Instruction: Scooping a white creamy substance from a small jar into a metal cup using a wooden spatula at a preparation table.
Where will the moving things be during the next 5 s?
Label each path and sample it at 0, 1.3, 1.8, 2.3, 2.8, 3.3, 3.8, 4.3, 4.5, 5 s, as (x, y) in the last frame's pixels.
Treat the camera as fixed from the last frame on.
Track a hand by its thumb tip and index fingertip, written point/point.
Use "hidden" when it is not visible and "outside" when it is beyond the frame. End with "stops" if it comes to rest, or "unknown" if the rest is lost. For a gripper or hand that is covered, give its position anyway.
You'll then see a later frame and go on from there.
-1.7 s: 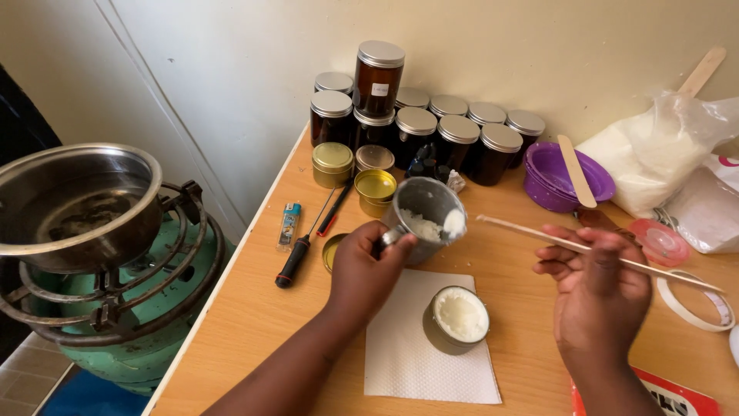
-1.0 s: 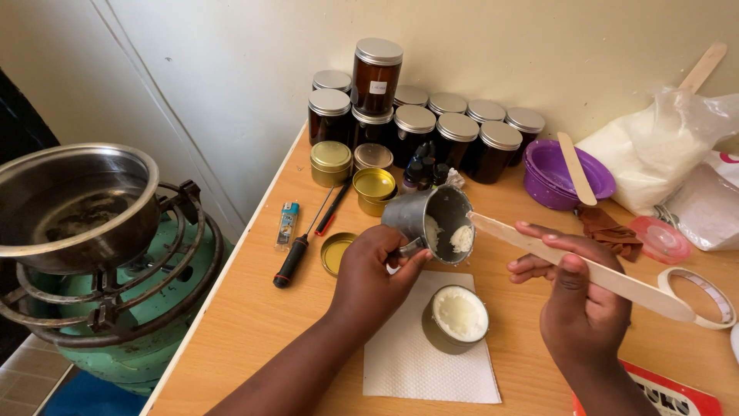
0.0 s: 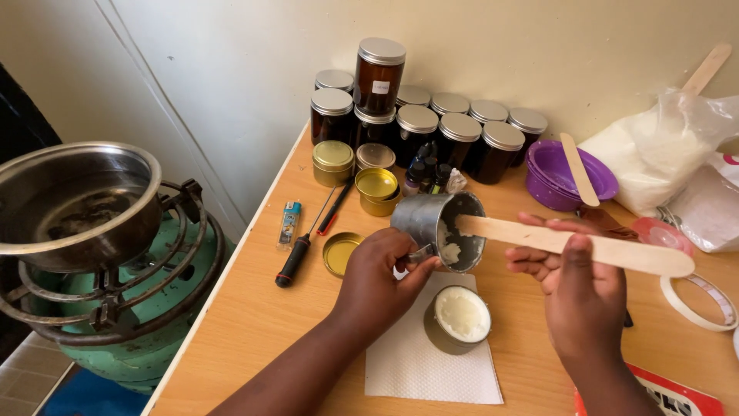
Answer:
metal cup with handle: (440, 230) (430, 214) (431, 213) (413, 198) (438, 212) (424, 206) (421, 206) (435, 218) (444, 227) (430, 214)
wooden spatula: (575, 244) (566, 261) (540, 268) (593, 243) (550, 232) (602, 249) (575, 260) (553, 254) (552, 251) (543, 249)
left hand: (439, 260)/(401, 274) (427, 249)/(394, 269) (415, 238)/(386, 259) (403, 229)/(379, 250) (422, 241)/(391, 260) (421, 240)/(384, 261) (422, 242)/(388, 265) (433, 251)/(396, 271) (441, 258)/(401, 276) (418, 243)/(386, 264)
right hand: (578, 238)/(549, 229) (566, 254)/(541, 246) (529, 268)/(523, 268) (626, 240)/(578, 228) (577, 229)/(550, 222) (620, 243)/(590, 234) (574, 258)/(547, 238) (552, 257)/(533, 246) (551, 252)/(534, 244) (544, 253)/(529, 239)

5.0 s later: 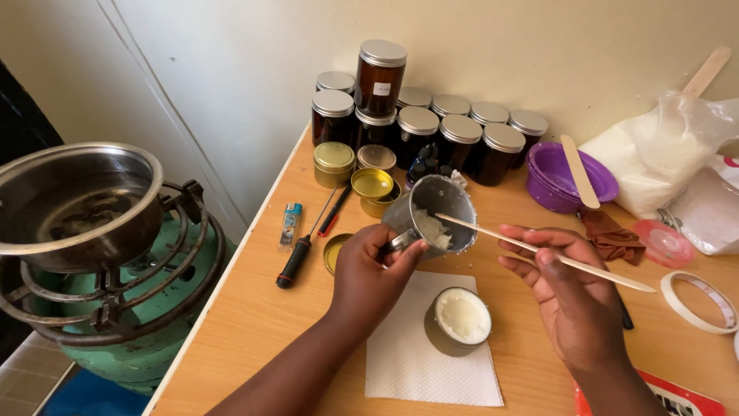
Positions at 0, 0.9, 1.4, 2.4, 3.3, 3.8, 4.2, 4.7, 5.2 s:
metal cup with handle: (432, 216) (401, 197) (401, 201) (404, 206) (418, 218) (423, 221) (427, 219) (430, 209) (431, 204)
wooden spatula: (545, 252) (454, 193) stops
crumpled white tissue: (458, 178) (458, 178) (456, 184) (460, 257) (518, 260) (493, 270) (535, 216) (499, 191) (499, 191)
left hand: (420, 245)/(387, 266) (386, 212)/(366, 238) (384, 215)/(372, 238) (389, 218)/(374, 243) (402, 228)/(373, 254) (405, 229)/(382, 255) (405, 223)/(398, 247) (419, 235)/(421, 226) (410, 244)/(399, 208)
right hand: (546, 256)/(531, 242) (524, 220)/(525, 212) (454, 200)/(456, 180) (472, 261)/(456, 265) (530, 259)/(530, 253) (499, 275)/(487, 271) (547, 218)/(546, 213) (530, 229)/(532, 223) (520, 279)/(509, 264)

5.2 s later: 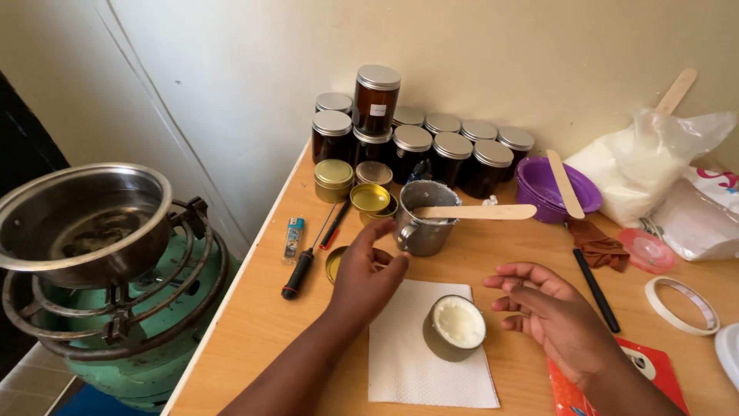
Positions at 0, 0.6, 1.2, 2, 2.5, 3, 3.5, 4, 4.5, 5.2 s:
wooden spatula: (476, 213) (478, 202) (502, 250) (497, 251) (530, 254) (522, 221) (517, 233) (477, 218) (495, 227) (502, 258)
small round jar of white cream: (454, 328) (454, 327) (449, 321) (445, 314) (442, 309) (439, 314) (440, 310) (440, 315) (440, 315) (454, 313)
left hand: (406, 256)/(395, 222) (450, 370)/(454, 284) (442, 359)/(444, 291) (443, 353)/(441, 287) (442, 345)/(440, 284) (435, 360)/(438, 276) (447, 358)/(438, 257) unknown
right hand: (510, 287)/(499, 273) (502, 205)/(494, 211) (535, 247)/(529, 247) (541, 244)/(523, 246) (577, 261)/(544, 260) (557, 223)/(539, 207) (556, 248)/(546, 232) (498, 211)/(485, 198) (516, 217)/(504, 199) (546, 248)/(539, 226)

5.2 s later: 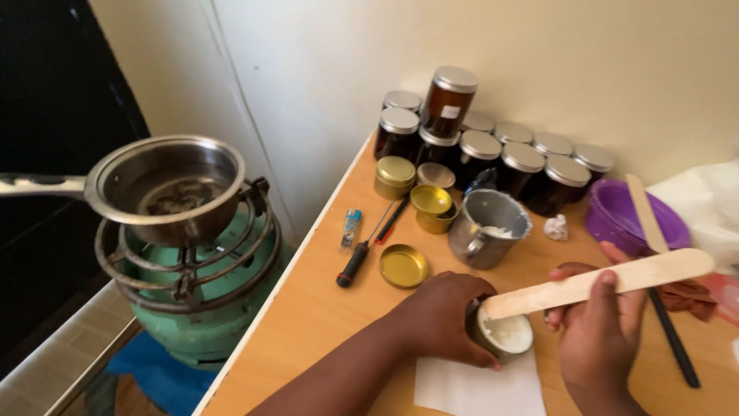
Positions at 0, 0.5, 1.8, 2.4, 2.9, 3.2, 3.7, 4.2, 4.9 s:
wooden spatula: (598, 283) (601, 280) (555, 302) (552, 276) (609, 289) (612, 298) (598, 279) (618, 290) (632, 284)
small round jar of white cream: (500, 330) (484, 325) (485, 325) (486, 323) (489, 327) (489, 326) (487, 316) (490, 314) (493, 320)
left hand: (495, 368)/(496, 307) (482, 368)/(483, 281) (486, 367)/(482, 302) (485, 366)/(479, 298) (469, 360)/(486, 277) (474, 362)/(491, 301) (484, 355)/(485, 290) (492, 354)/(489, 291) (494, 364)/(492, 294)
right hand: (612, 274)/(603, 249) (609, 264)/(613, 245) (539, 306)/(532, 291) (540, 275)/(530, 277) (593, 286)/(576, 283) (592, 299)/(579, 288) (584, 273)/(588, 267) (595, 282)/(605, 278) (614, 275)/(619, 274)

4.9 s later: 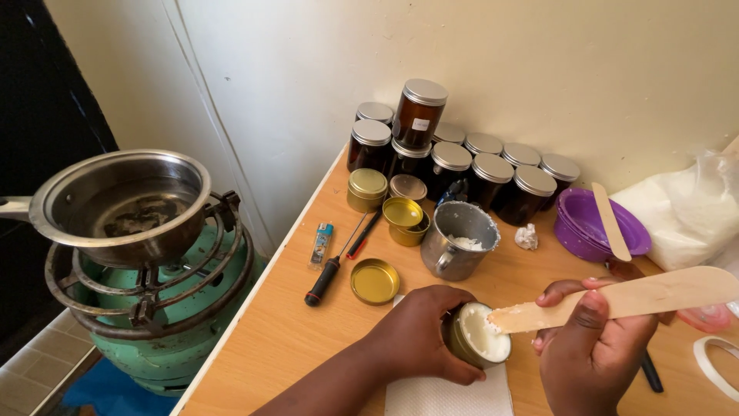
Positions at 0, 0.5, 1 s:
right hand: (596, 292)/(601, 290) (609, 301)/(615, 297) (618, 296)/(616, 295)

